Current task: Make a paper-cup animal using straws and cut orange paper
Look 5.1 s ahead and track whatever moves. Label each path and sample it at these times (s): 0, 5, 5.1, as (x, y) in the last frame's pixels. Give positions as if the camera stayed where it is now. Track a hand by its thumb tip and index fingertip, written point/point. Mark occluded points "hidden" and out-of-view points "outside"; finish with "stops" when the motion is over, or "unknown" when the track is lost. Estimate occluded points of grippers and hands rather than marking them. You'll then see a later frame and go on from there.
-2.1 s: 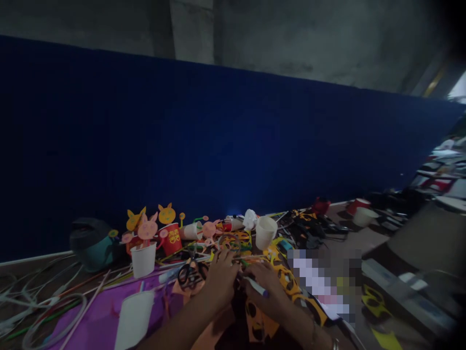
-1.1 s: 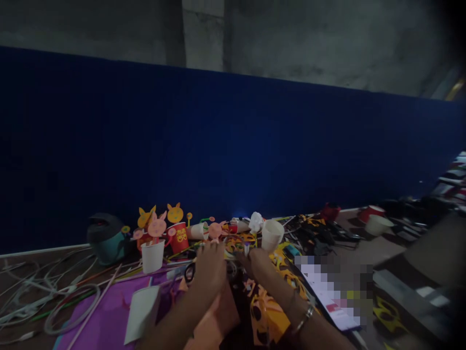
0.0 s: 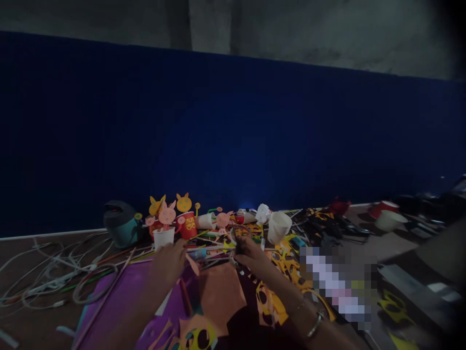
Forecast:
orange paper sheet with drawn circles: (221, 294) hidden (190, 234)
right hand: (234, 257)/(233, 240) (215, 267)/(221, 271) (216, 268)/(222, 271)

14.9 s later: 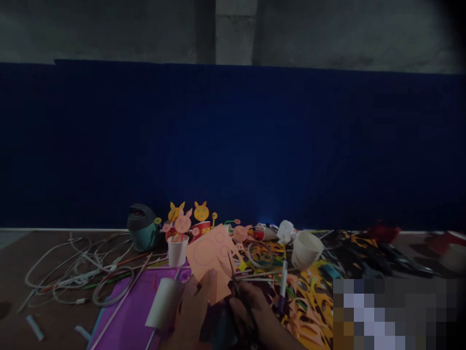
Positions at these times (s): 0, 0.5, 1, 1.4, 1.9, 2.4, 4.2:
black-handled scissors: (237, 286) (236, 286) (236, 285) (236, 286) (235, 286) (233, 286) (229, 294)
left hand: (215, 271)/(216, 274) (216, 268)/(216, 269) (217, 267)/(217, 267) (218, 266)/(217, 272) (213, 266)/(214, 270) (216, 264)/(217, 266) (206, 257)/(207, 262)
right hand: (230, 300)/(232, 304) (230, 298)/(235, 304) (231, 298)/(236, 306) (230, 300)/(236, 307) (230, 302)/(236, 308) (230, 304)/(236, 309) (231, 324)/(235, 320)

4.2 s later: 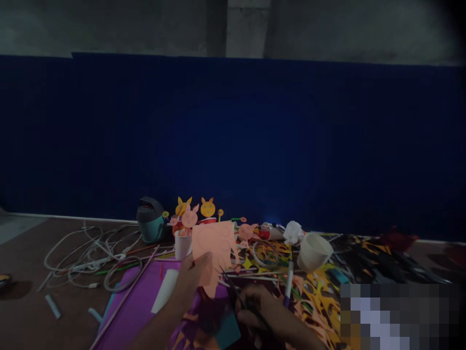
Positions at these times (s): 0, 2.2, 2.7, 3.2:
left hand: (213, 253)/(213, 257) (216, 258)/(215, 261) (220, 263)/(220, 267) (223, 269)/(222, 270)
right hand: (236, 319)/(239, 315) (235, 303)/(239, 311) (234, 310)/(236, 308) (233, 305)/(236, 309)

